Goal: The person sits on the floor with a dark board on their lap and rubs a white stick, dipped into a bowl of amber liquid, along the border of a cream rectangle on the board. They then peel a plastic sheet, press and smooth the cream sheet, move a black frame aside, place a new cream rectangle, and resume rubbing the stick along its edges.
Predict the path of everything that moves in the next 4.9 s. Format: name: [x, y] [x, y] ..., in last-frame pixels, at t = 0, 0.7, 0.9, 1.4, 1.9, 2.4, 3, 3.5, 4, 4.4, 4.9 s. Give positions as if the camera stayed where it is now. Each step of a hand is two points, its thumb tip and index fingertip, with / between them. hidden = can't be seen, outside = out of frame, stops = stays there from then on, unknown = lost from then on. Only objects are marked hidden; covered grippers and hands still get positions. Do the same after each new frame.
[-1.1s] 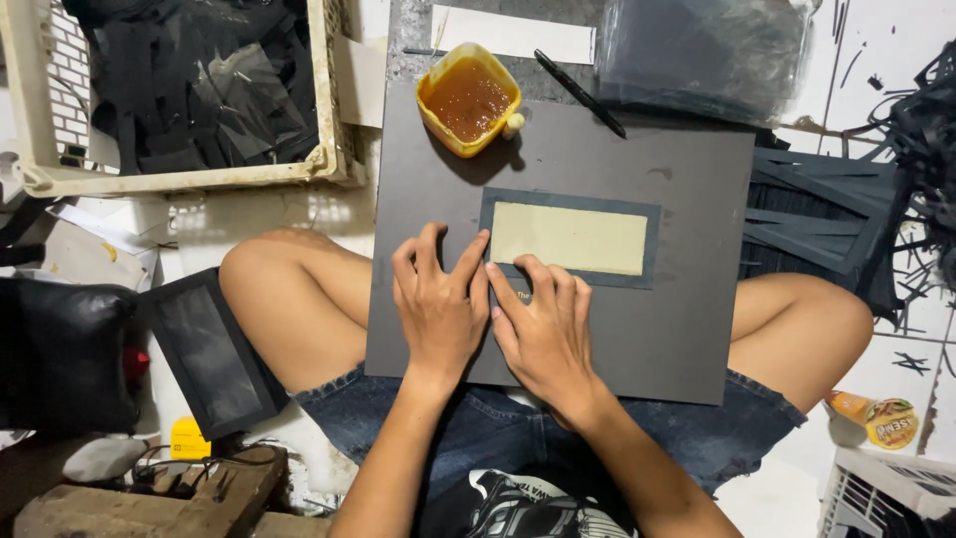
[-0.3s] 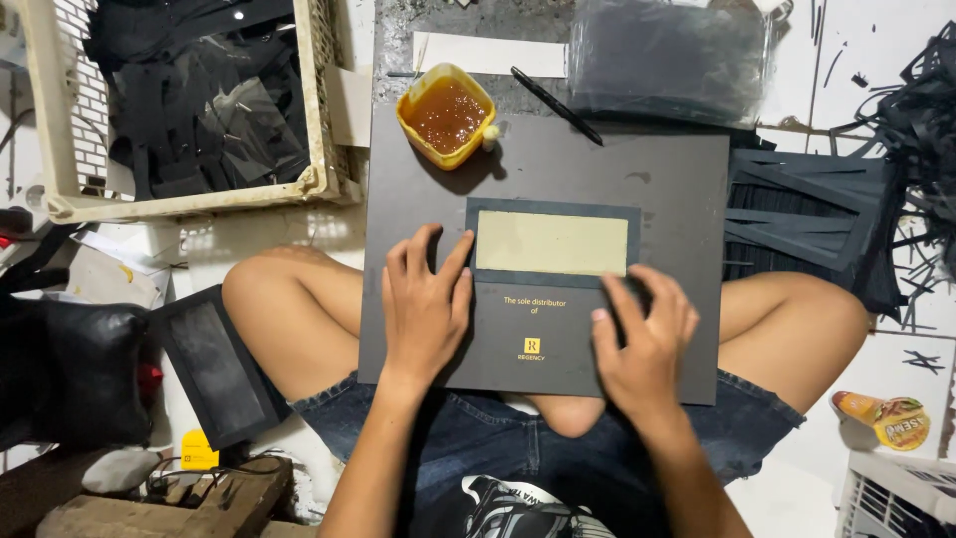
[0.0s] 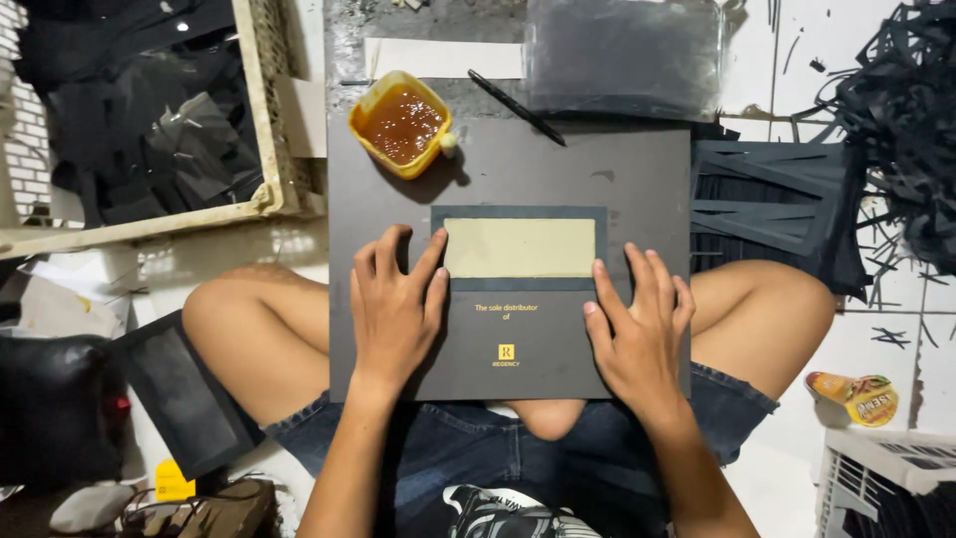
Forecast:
white glue applicator stick: [448, 145] [448, 145] [448, 145] [451, 147] [488, 126] [482, 51] [389, 105] [432, 114] [540, 212] [528, 197] [467, 142]
left hand: [444, 268]/[446, 233] [463, 279]/[450, 229] [443, 261]/[446, 229] [430, 257]/[432, 226] [425, 251]/[423, 228] [419, 254]/[412, 226] [417, 250]/[416, 226] [416, 250]/[415, 226] [422, 254]/[422, 231] stops
right hand: [589, 301]/[591, 265] [599, 282]/[604, 233] [631, 260]/[629, 229] [446, 173]/[457, 136] [522, 135]/[497, 134] [520, 77]/[530, 49] [399, 113]/[406, 94] [461, 102]/[455, 100] [574, 193]/[568, 196] [569, 193]/[569, 184] [506, 136]/[500, 139]

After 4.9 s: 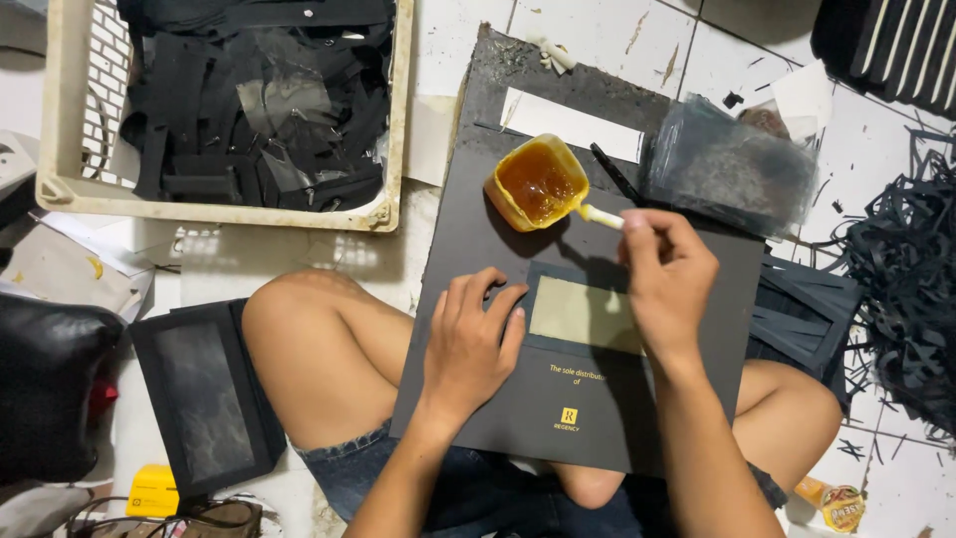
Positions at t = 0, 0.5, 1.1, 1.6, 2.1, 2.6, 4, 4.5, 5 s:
white glue applicator stick: [603, 218] [638, 275] [564, 279] [570, 281] [658, 307] [646, 307] [565, 290] [694, 320] [674, 315]
right hand: [633, 220]/[625, 220] [665, 280]/[660, 268] [570, 286]/[568, 276] [582, 292]/[577, 284] [661, 312]/[661, 309] [651, 316]/[650, 307] [569, 301]/[573, 286] [695, 331]/[702, 320] [674, 328]/[680, 314]

